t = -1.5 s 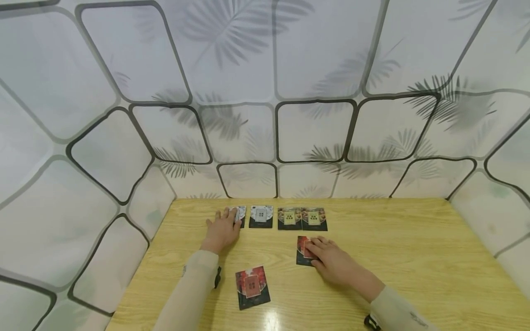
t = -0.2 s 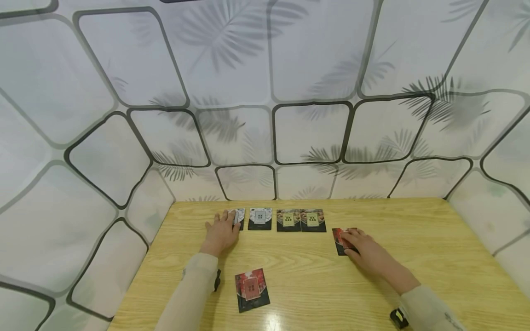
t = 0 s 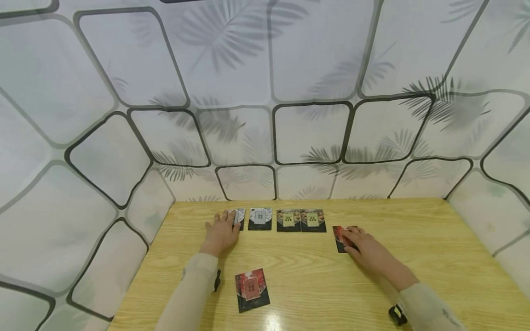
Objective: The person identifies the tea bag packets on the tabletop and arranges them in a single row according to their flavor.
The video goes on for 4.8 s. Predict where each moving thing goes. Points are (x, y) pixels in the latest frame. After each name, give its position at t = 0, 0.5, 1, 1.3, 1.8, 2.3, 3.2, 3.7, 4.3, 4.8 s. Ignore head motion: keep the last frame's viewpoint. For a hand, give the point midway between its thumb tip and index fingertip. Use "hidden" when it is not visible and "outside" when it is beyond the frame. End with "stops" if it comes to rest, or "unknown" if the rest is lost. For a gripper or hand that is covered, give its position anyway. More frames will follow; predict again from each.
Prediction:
red tea bag packet: (346, 239) (347, 231) (346, 226) (346, 223) stops
right hand: (342, 240) (342, 231) (342, 225) (341, 223) (341, 221) (341, 221) (321, 226) (286, 252) (252, 279) (253, 286)

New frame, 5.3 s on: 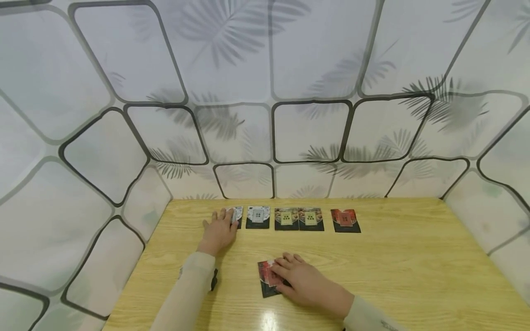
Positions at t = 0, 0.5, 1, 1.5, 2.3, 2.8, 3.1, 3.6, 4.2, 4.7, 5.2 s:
red tea bag packet: (273, 277) (299, 270) (321, 266) (338, 263) (355, 257) (366, 255) (373, 253) (378, 247) (379, 239) (375, 230) (373, 225)
right hand: (272, 276) (299, 270) (320, 266) (337, 264) (354, 257) (362, 256) (368, 253) (374, 246) (375, 237) (371, 230) (369, 224)

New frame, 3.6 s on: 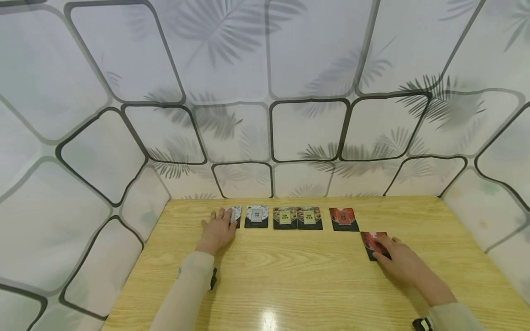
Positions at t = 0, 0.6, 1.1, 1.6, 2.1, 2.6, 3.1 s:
red tea bag packet: (377, 246) (377, 237) (374, 229) (371, 223) stops
right hand: (372, 245) (373, 236) (370, 229) (367, 223) stops

